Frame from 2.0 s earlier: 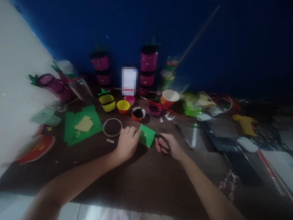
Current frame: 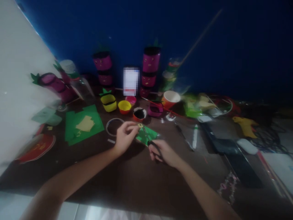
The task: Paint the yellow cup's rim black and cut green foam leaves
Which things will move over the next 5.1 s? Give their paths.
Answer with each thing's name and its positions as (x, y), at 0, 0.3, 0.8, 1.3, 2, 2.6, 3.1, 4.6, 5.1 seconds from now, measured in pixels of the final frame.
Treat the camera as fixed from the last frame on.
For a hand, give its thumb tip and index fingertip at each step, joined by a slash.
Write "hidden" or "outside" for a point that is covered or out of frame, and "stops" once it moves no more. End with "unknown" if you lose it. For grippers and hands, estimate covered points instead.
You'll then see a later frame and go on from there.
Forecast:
left hand: (138, 128)/(136, 125) (139, 128)/(138, 127) (142, 131)/(141, 129) (141, 130)/(140, 132) (141, 130)/(140, 133) (141, 130)/(140, 133) stops

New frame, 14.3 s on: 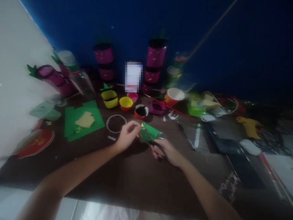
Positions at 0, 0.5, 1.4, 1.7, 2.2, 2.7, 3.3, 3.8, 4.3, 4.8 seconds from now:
black-handled scissors: (154, 142) (154, 142) (164, 135) (165, 134) (165, 134) (178, 126) (159, 139) (163, 134) (158, 140) (153, 143)
small yellow foam piece: (142, 125) (143, 128) (148, 137) (148, 136) (148, 137) (147, 135) (149, 138) (148, 136) (139, 121) (144, 127)
left hand: (141, 126)/(140, 129) (143, 128)/(141, 130) (146, 138)/(145, 140) (146, 139)/(146, 139) (147, 138)/(146, 140) (146, 136)/(146, 138) (147, 140)/(147, 142) (147, 138)/(146, 140) (139, 123)/(138, 126) (145, 129)/(142, 131)
right hand: (151, 145)/(156, 154) (151, 145)/(155, 154) (150, 138)/(154, 137) (150, 139)/(154, 138) (151, 137)/(155, 137) (167, 128)/(170, 125) (149, 140)/(154, 139) (150, 137)/(154, 136) (154, 142)/(160, 151) (149, 145)/(156, 153)

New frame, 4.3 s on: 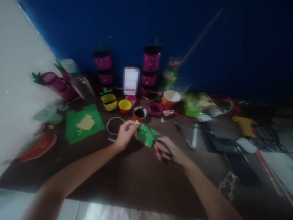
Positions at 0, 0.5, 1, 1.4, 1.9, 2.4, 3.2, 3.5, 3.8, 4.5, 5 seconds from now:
black-handled scissors: (156, 140) (152, 143) stops
small yellow foam piece: (137, 123) (142, 128) stops
left hand: (137, 124)/(136, 127) (143, 130)/(140, 132) (145, 131)/(141, 134) stops
right hand: (152, 142)/(158, 151) (147, 145)/(155, 153) stops

